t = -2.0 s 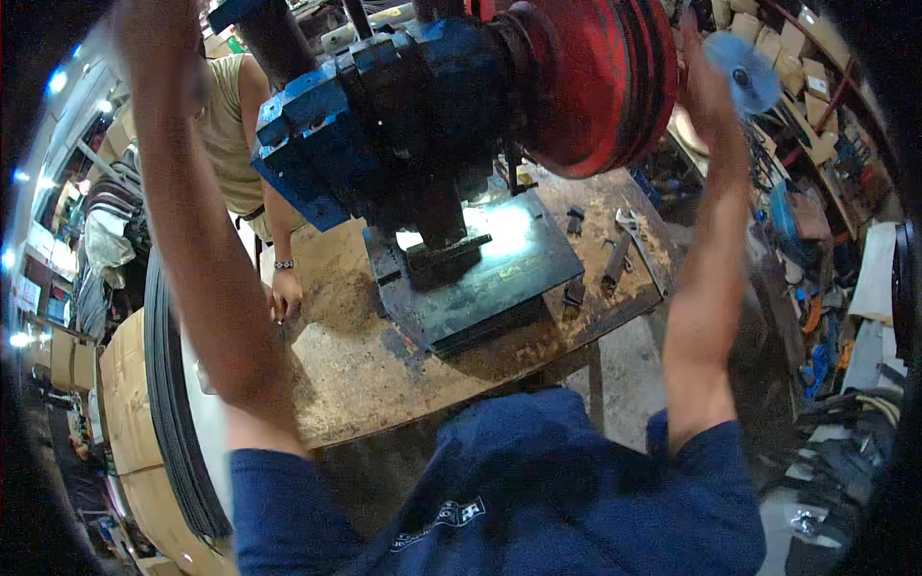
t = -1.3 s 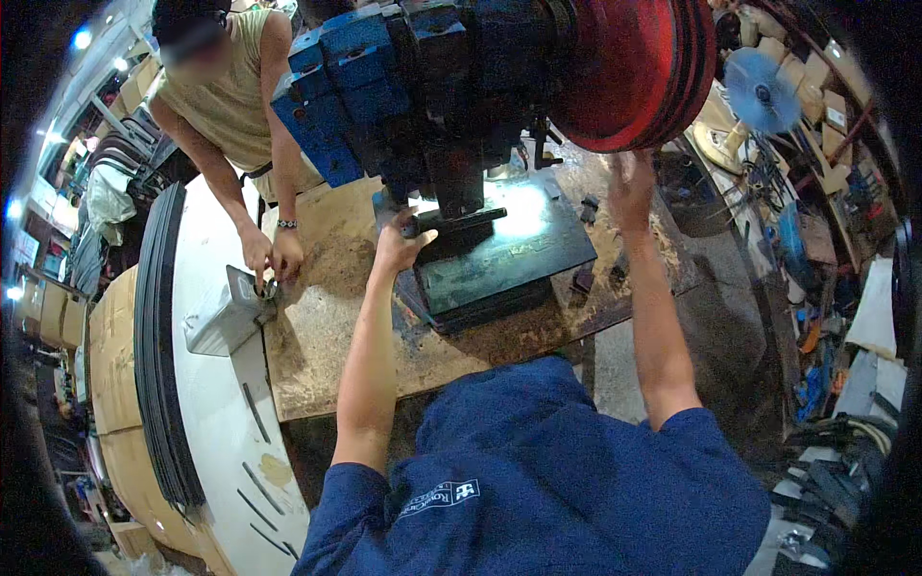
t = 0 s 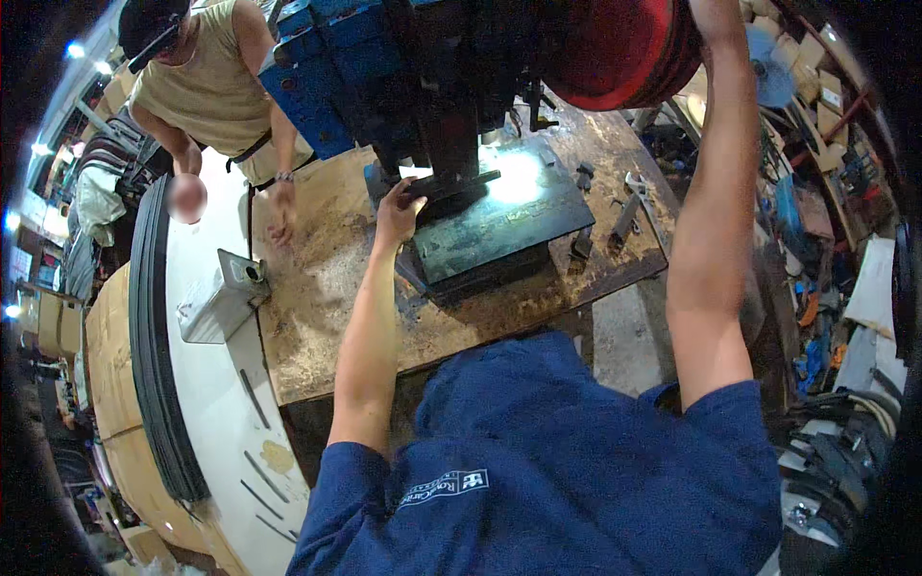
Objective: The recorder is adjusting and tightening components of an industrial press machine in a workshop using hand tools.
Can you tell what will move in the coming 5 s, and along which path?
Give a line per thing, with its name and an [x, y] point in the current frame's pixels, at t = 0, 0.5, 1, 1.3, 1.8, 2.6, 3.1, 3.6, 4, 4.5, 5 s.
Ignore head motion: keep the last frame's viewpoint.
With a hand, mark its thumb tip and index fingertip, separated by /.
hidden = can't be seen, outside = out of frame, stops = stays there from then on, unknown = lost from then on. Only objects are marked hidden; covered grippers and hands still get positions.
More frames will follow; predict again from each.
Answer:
red flywheel: [627, 36] [626, 28] [636, 31] [629, 29] [628, 21] [620, 8] outside outside stops
left hand: [423, 200]/[415, 177] [422, 203]/[417, 183] [424, 201]/[419, 181] [422, 201]/[417, 180] [422, 204]/[418, 183] [420, 204]/[415, 181] [420, 208]/[410, 186] outside unknown
right hand: outside [715, 32]/[678, 8] [714, 48]/[683, 22] [720, 22]/[684, 1] [716, 4]/outside [700, 11]/[669, 7] [704, 29]/[662, 14] unknown

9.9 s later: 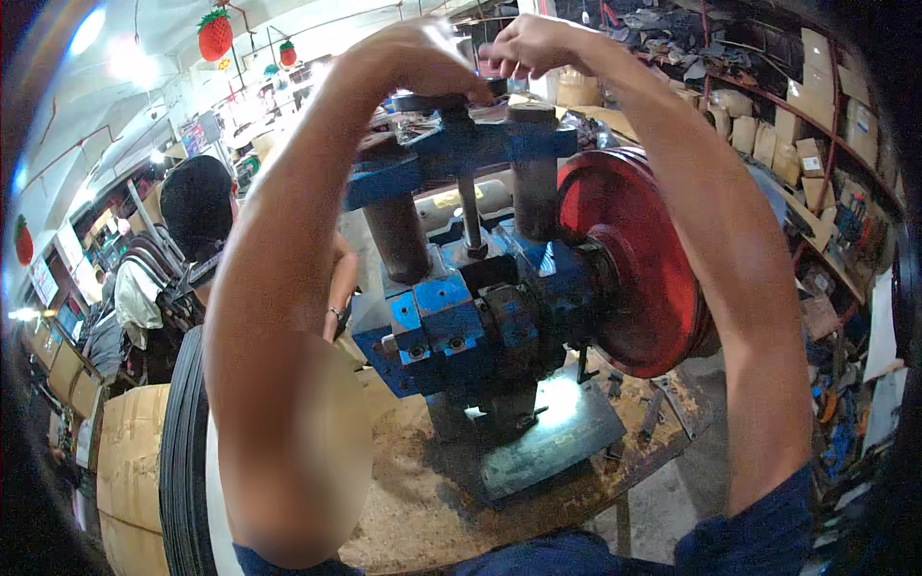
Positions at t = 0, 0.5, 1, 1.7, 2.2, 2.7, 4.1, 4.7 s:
left hand: [497, 100]/[449, 69] [493, 247]/[460, 228] [527, 85]/[470, 71] [511, 90]/[470, 73] [470, 103]/[453, 91] [498, 98]/[495, 82] [492, 74]/[483, 66] [537, 79]/[510, 67]
right hand: [477, 55]/[497, 69] [447, 76]/[434, 62] [420, 52]/[422, 74] [393, 67]/[376, 82] [406, 113]/[391, 125] [425, 102]/[411, 115] [384, 84]/[376, 96] [409, 66]/[397, 77]

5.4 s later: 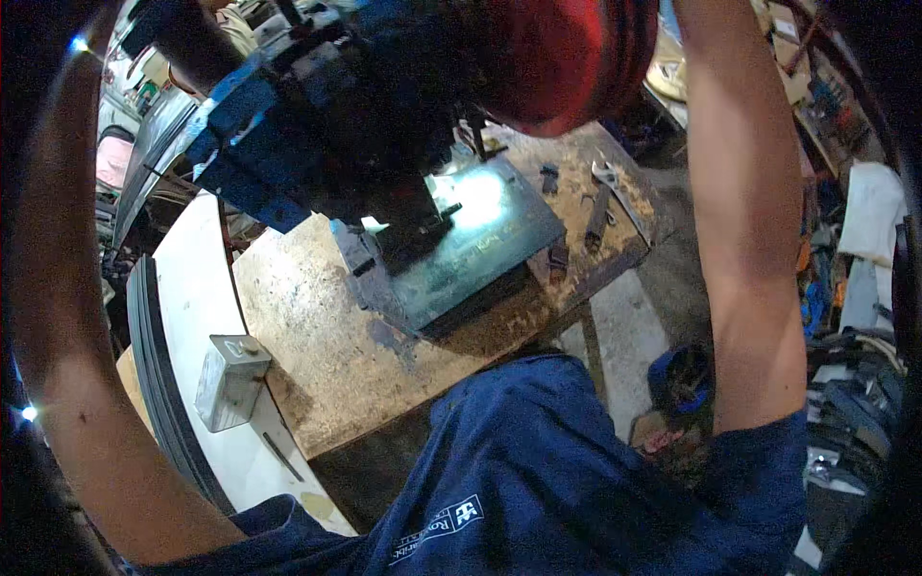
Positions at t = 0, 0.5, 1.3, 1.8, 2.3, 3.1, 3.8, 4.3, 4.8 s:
red flywheel: [569, 50] [541, 65] [551, 28] [559, 26] [559, 28] [536, 7] [536, 7] [570, 18] [568, 48]
left hand: outside outside [227, 241]/[216, 221] [386, 250]/[367, 237] [380, 254]/[371, 246] [384, 248]/[371, 241] [382, 249]/[373, 243] [387, 240]/[368, 230] [396, 239]/[381, 225]
right hand: outside outside outside outside outside [489, 207]/[491, 206] [499, 157]/[478, 189] outside [608, 80]/[625, 40]

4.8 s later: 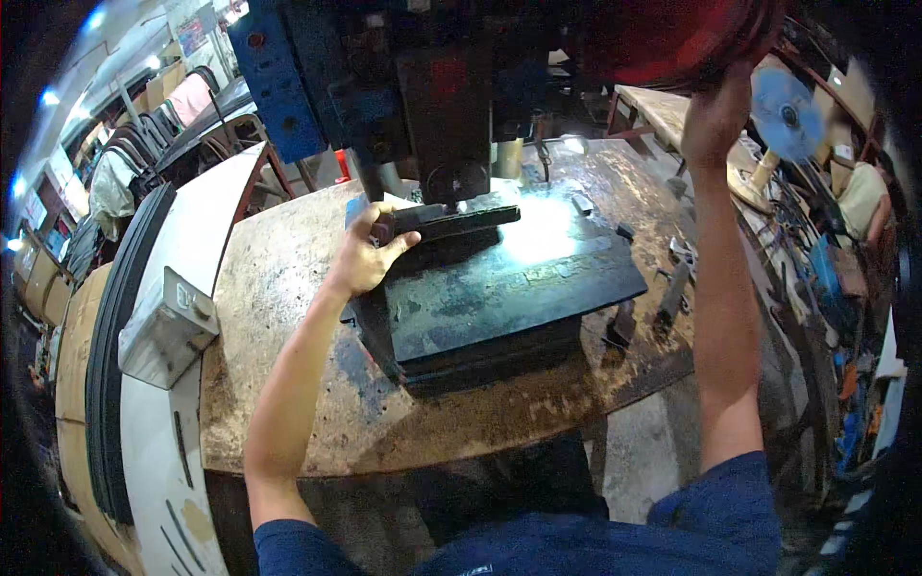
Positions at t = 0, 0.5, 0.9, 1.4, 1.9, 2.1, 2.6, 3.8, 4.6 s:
red flywheel: [677, 32] hidden hidden hidden hidden hidden [609, 101] [609, 101] [603, 85]
metal punch die bar with pins: [454, 223] [416, 235] [442, 219] [446, 199] [447, 205] [445, 202] [446, 197] [439, 206] [436, 228]
left hand: [411, 241]/[399, 217] [400, 229]/[389, 211] [395, 221]/[387, 208] [399, 221]/[387, 205] [397, 222]/[387, 211] [393, 220]/[385, 207] [397, 220]/[386, 205] [396, 224]/[384, 210] [388, 229]/[388, 216]
right hand: [721, 66]/[732, 38] [729, 179]/[732, 159] [590, 161]/[588, 148] [499, 212]/[501, 190] [494, 211]/[502, 200] [492, 206]/[502, 198] [498, 201]/[503, 192] [494, 210]/[500, 198] [625, 195]/[626, 148]

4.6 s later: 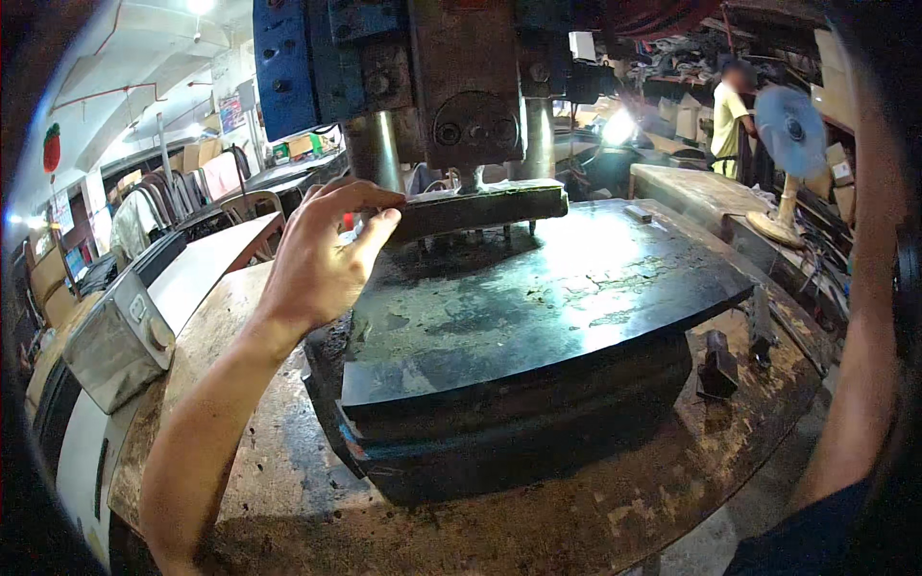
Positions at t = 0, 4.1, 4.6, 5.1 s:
red flywheel: [655, 12] hidden outside outside
metal punch die bar with pins: [475, 209] [487, 211] [488, 246] [498, 264]
left hand: [404, 214]/[408, 202] [400, 218]/[388, 193] [377, 238]/[371, 218] [325, 367]/[330, 365]

